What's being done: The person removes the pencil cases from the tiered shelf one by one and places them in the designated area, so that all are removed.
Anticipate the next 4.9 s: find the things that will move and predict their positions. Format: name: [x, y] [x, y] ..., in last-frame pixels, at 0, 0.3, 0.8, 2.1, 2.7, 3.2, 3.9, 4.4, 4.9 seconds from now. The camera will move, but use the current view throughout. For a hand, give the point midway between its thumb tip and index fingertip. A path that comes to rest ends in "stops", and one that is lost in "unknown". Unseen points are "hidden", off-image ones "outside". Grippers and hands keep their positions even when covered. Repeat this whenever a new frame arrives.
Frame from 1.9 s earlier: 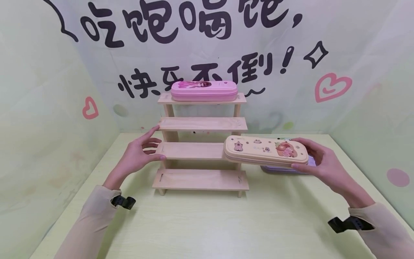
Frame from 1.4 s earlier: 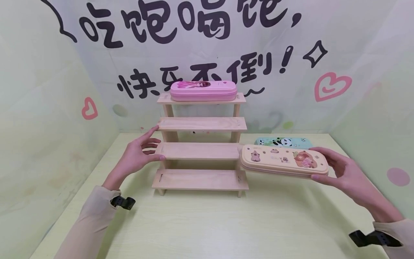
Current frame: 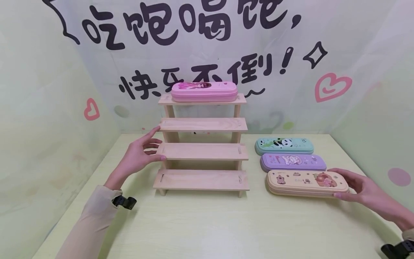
right hand: [335, 183] [334, 182] [332, 182] [335, 181] [336, 167] [305, 146] [269, 119] [253, 103] [241, 90]

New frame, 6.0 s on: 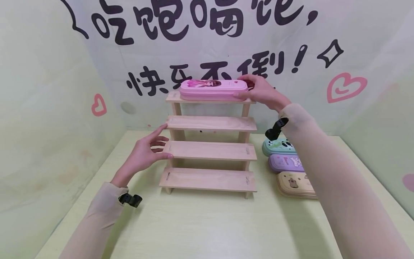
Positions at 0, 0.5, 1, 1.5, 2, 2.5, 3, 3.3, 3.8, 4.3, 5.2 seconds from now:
pink pencil case with a cartoon girl: [214, 88] [215, 88] [216, 88] [218, 89] [219, 89] [225, 95] [231, 111] [238, 120] [249, 133] [265, 147] [304, 177]
right hand: [237, 87] [239, 88] [240, 86] [241, 88] [245, 89] [251, 97] [259, 111] [266, 121] [277, 135] [294, 149] [338, 179]

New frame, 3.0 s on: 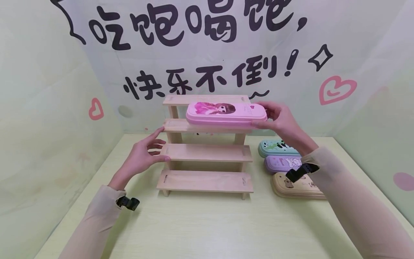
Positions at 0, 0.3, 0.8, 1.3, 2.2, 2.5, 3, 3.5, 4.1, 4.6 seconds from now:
pink pencil case with a cartoon girl: [226, 113] [233, 122] [244, 135] [259, 148] [298, 177] [308, 186] [325, 203] [328, 210] [326, 210] [324, 211]
right hand: [253, 113] [260, 123] [271, 136] [288, 150] [331, 178] [342, 190] [360, 204] [362, 210] [358, 212] [357, 212]

